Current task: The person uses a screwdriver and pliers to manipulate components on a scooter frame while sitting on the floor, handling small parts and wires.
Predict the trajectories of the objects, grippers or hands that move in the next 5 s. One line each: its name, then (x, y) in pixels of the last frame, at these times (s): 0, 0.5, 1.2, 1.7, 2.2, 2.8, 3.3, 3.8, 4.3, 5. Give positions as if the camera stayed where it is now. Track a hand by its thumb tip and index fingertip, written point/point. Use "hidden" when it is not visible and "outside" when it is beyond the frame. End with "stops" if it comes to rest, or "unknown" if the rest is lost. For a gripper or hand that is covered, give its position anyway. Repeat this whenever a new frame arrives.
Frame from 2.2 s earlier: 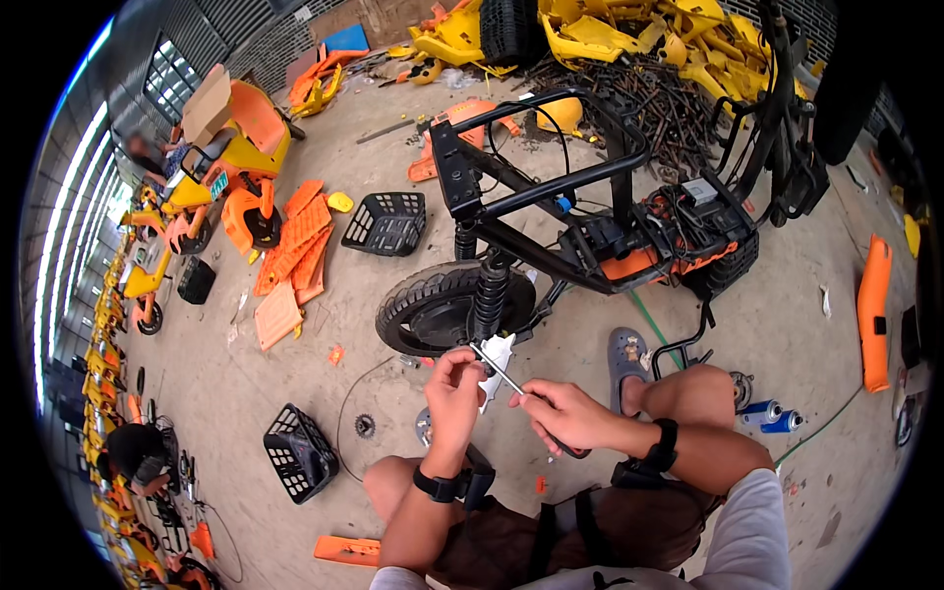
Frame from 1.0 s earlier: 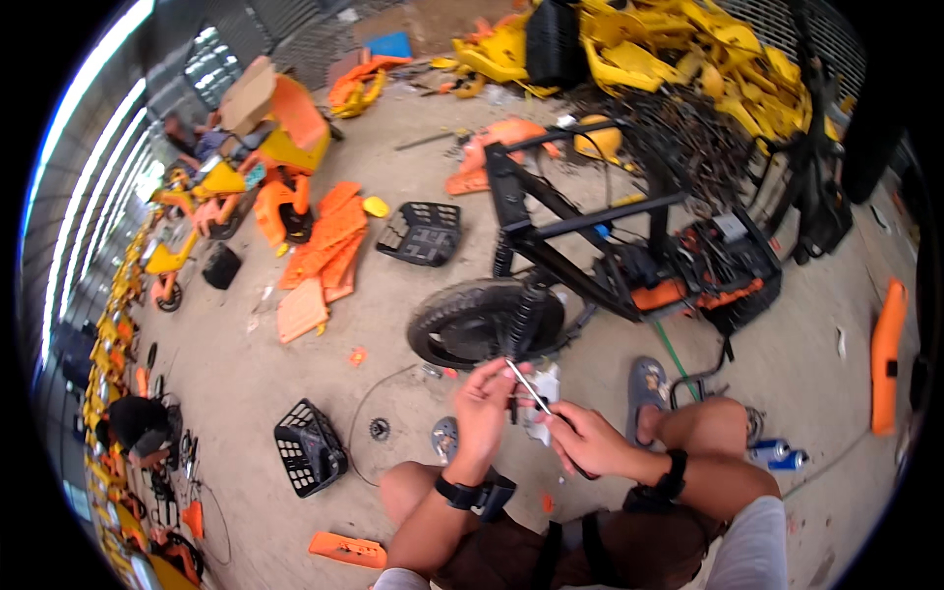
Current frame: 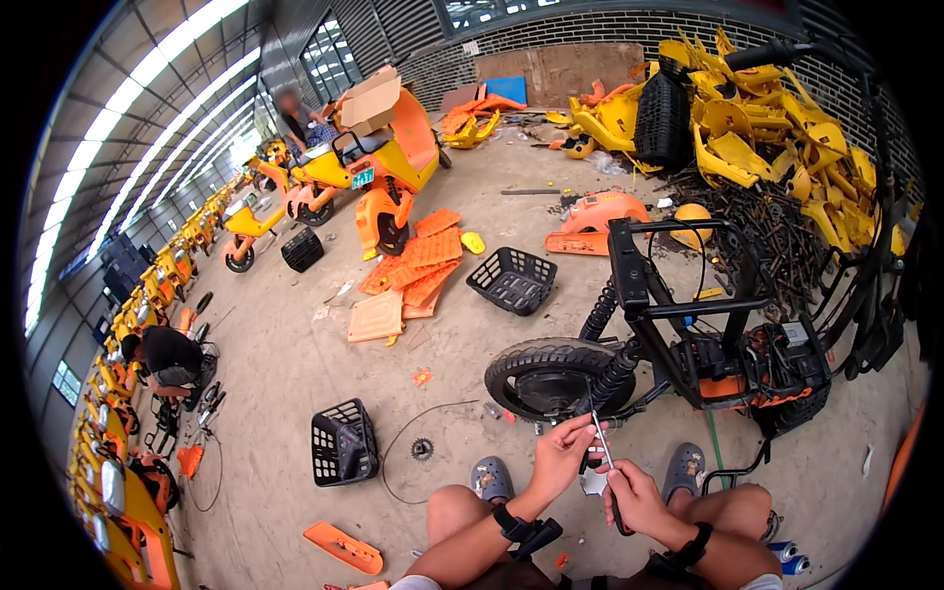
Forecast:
red and black screwdriver: (611, 472) (620, 460) (656, 444) (661, 439) (659, 440) (663, 440) (673, 441) (686, 433) (666, 441) (680, 504)
white circuit board with black wire: (593, 475) (595, 477) (609, 475) (615, 497) (602, 483) (603, 486) (620, 484) (632, 456) (612, 463) (605, 490)
left hand: (591, 429)/(596, 414) (604, 443)/(608, 427) (612, 451)/(616, 442) (620, 461)/(627, 455) (611, 453)/(621, 453) (615, 450)/(622, 454) (630, 451)/(635, 450) (638, 441)/(635, 430) (617, 456)/(612, 452) (597, 473)/(597, 478)
right hand: (612, 474)/(599, 476) (621, 464)/(607, 467) (630, 452)/(640, 442) (630, 449)/(646, 431) (627, 451)/(651, 413) (632, 450)/(653, 415) (643, 447)/(660, 419) (654, 438)/(674, 410) (635, 446)/(653, 416) (677, 516)/(670, 501)

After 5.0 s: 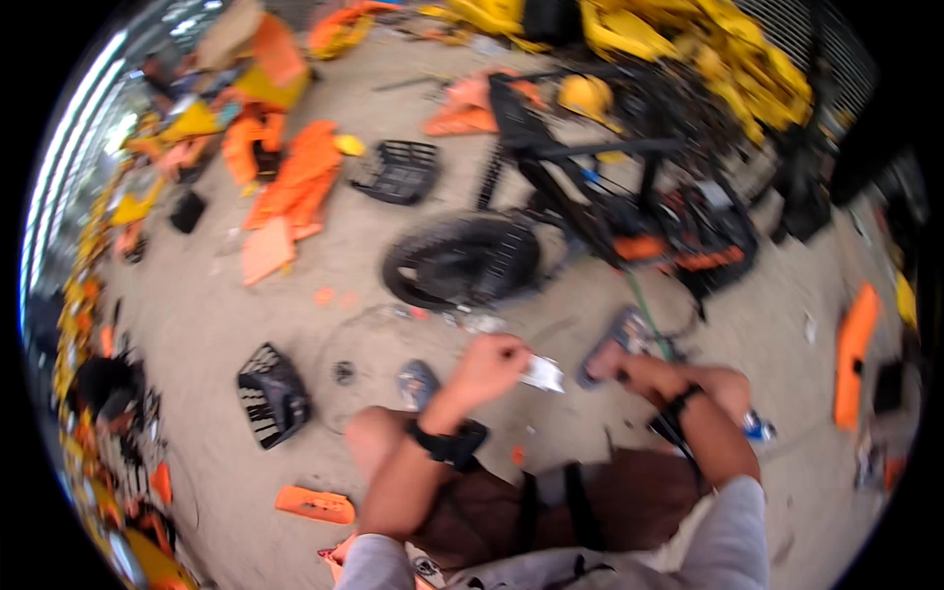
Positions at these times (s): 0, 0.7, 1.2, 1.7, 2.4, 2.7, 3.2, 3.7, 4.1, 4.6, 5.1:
red and black screwdriver: (625, 375) (631, 372) (659, 364) (662, 356) (655, 354) (654, 352) (652, 354) (654, 349) (645, 344) stops
white circuit board with black wire: (540, 373) (545, 364) (532, 376) (539, 357) (535, 356) (528, 364) (543, 358) stops
left hand: (526, 355)/(528, 360) (534, 359)/(528, 363) (530, 359)/(525, 364) (527, 338)/(518, 340) (526, 340)/(517, 341) (529, 343)/(519, 346) (532, 346)/(521, 348) (537, 344)/(527, 343) stops
right hand: (626, 388)/(613, 373) (618, 378)/(642, 369) (637, 359)/(648, 354) (642, 349)/(655, 344) (634, 348)/(646, 343) stops

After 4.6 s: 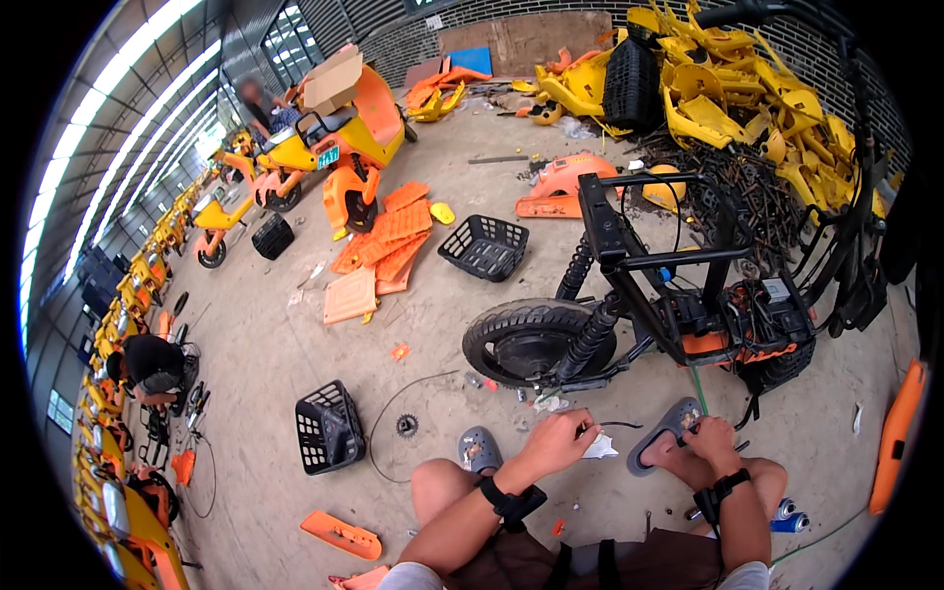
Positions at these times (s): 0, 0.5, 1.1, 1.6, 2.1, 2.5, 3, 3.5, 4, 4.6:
red and black screwdriver: (693, 434) (691, 435) (690, 435) (690, 436) (688, 437) (677, 431) (670, 420) (628, 454) (630, 448) (630, 444)
left hand: (598, 428)/(589, 429) (598, 427)/(589, 429) (597, 429)/(589, 430) (599, 429)/(591, 431) (597, 431)/(588, 432) (585, 410)/(584, 415) (589, 394)/(596, 402) (599, 400)/(602, 399) (620, 411)/(620, 413) (607, 403)/(603, 407)
right hand: (687, 435)/(698, 429) (685, 436)/(697, 430) (684, 437)/(694, 430) (682, 437)/(692, 431) (679, 438)/(690, 431) (670, 442)/(683, 437) (705, 380)/(688, 392) (606, 419)/(603, 413) (610, 423)/(609, 428) (604, 428)/(609, 433)

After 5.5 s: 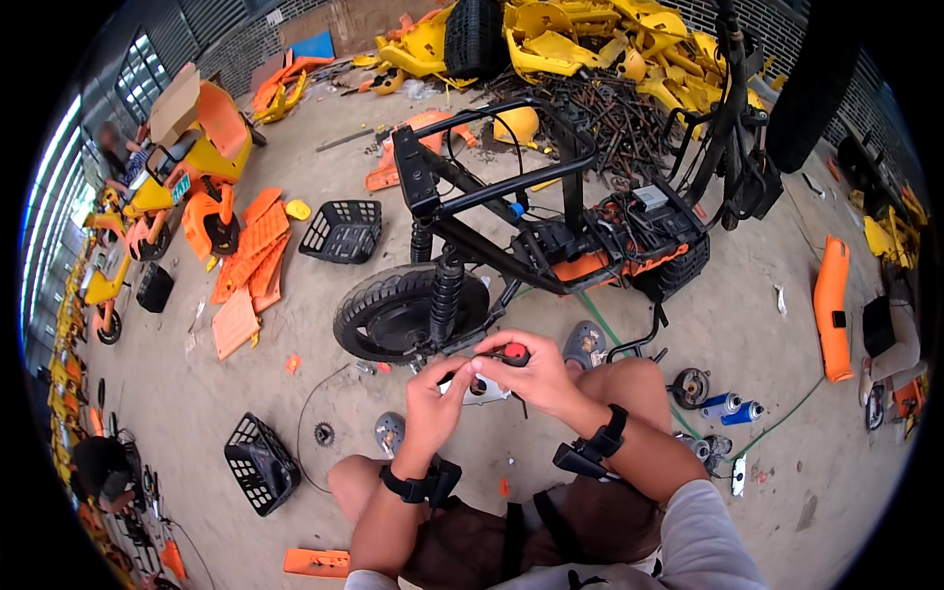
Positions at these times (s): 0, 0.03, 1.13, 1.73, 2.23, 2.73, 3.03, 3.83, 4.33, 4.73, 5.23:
red and black screwdriver: (516, 363) (516, 360) (523, 363) (519, 380) (525, 395) (521, 395) (528, 386) (532, 382) (531, 382) (539, 377) (556, 372)
white circuit board with black wire: (481, 388) (482, 389) (497, 407) (470, 425) (478, 424) (471, 425) (472, 425) (470, 433) (483, 426) (499, 396) (513, 400)
left hand: (473, 365)/(474, 364) (473, 365)/(474, 364) (484, 378)/(488, 371) (466, 382)/(474, 378) (471, 392)/(478, 391) (476, 392)/(473, 403) (485, 386)/(479, 380) (480, 390)/(477, 390) (482, 372)/(483, 377) (506, 366)/(504, 369) (521, 356)/(521, 359)
right hand: (482, 361)/(482, 351) (481, 361)/(481, 351) (491, 373)/(491, 367) (486, 378)/(480, 374) (492, 362)/(489, 367) (499, 351)/(492, 355) (500, 353)/(498, 357) (504, 348)/(502, 340) (506, 356)/(505, 348) (509, 355)/(509, 354) (531, 345)/(534, 354)

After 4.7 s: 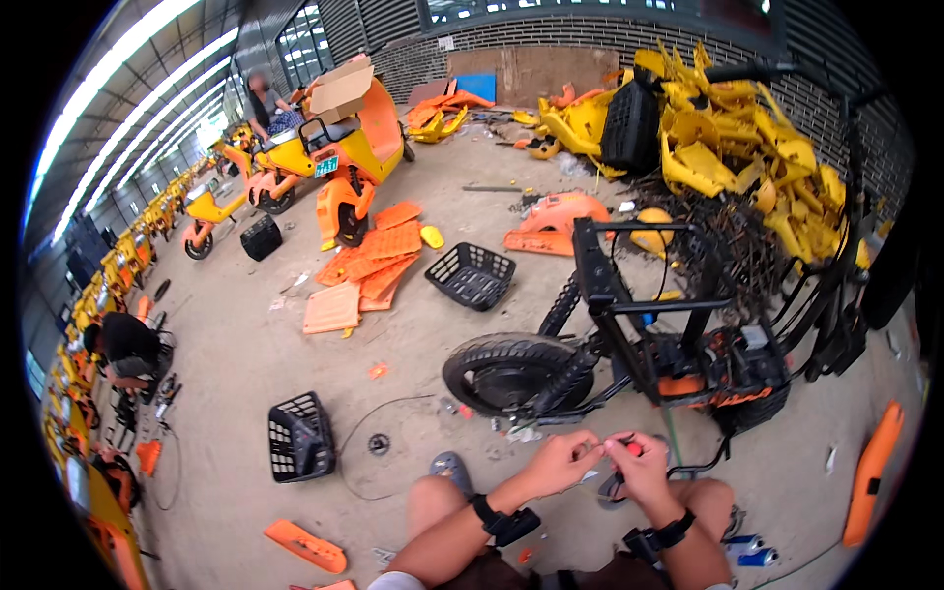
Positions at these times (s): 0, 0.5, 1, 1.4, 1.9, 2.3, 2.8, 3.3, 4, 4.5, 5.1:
red and black screwdriver: (624, 469) (638, 469) (618, 474) (620, 476) (628, 479) (637, 481) (625, 482) (629, 477) (638, 475) (645, 475) (635, 478)
white circuit board with black wire: (586, 473) (594, 481) (559, 500) (567, 492) (564, 507) (592, 494) (585, 501) (556, 497) (588, 479) (609, 475) (580, 487)
left hand: (603, 451)/(599, 453) (619, 447)/(615, 449) (598, 460)/(596, 464) (598, 458)/(597, 464) (608, 462)/(605, 468) (619, 464)/(620, 469) (608, 468)/(608, 473) (594, 471)/(598, 465) (605, 470)/(611, 454) (611, 468)/(616, 459) (598, 453)/(589, 430)
right hand: (609, 442)/(608, 441) (628, 440)/(626, 449) (605, 449)/(604, 450) (607, 450)/(605, 452) (616, 456)/(613, 455) (629, 459)/(627, 454) (611, 458)/(613, 453) (613, 452)/(611, 450) (623, 449)/(622, 447) (638, 447)/(638, 445) (638, 455)/(635, 454)

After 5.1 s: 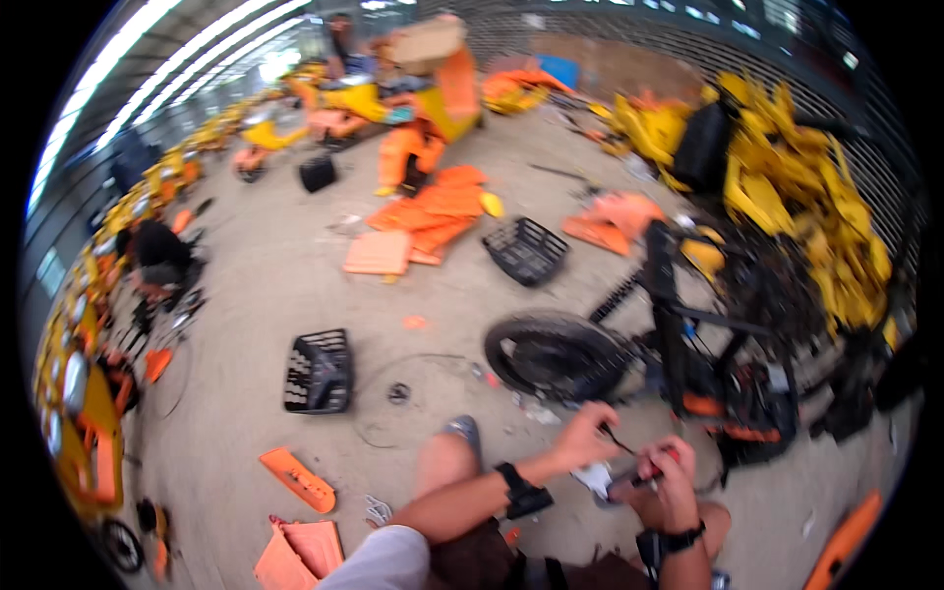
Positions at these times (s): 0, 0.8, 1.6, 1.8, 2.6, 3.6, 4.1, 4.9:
red and black screwdriver: (646, 475) (629, 474) (617, 483) (606, 484) (603, 486) (612, 479) (621, 476) (632, 485)
white circuit board with black wire: (593, 473) (581, 459) (560, 443) (550, 467) (554, 456) (564, 473) (562, 477) (583, 484)
left hand: (616, 445)/(613, 421) (600, 437)/(604, 440) (604, 450)/(606, 451) (596, 450)/(598, 451) (610, 445)/(605, 451) (605, 445)/(604, 450) (599, 447)/(592, 456) (611, 466)/(595, 472)
right hand: (654, 453)/(651, 451) (641, 430)/(638, 428) (612, 453)/(618, 446) (609, 450)/(610, 442) (623, 438)/(616, 443) (617, 440)/(606, 446) (609, 447)/(602, 452) (639, 451)/(627, 453)

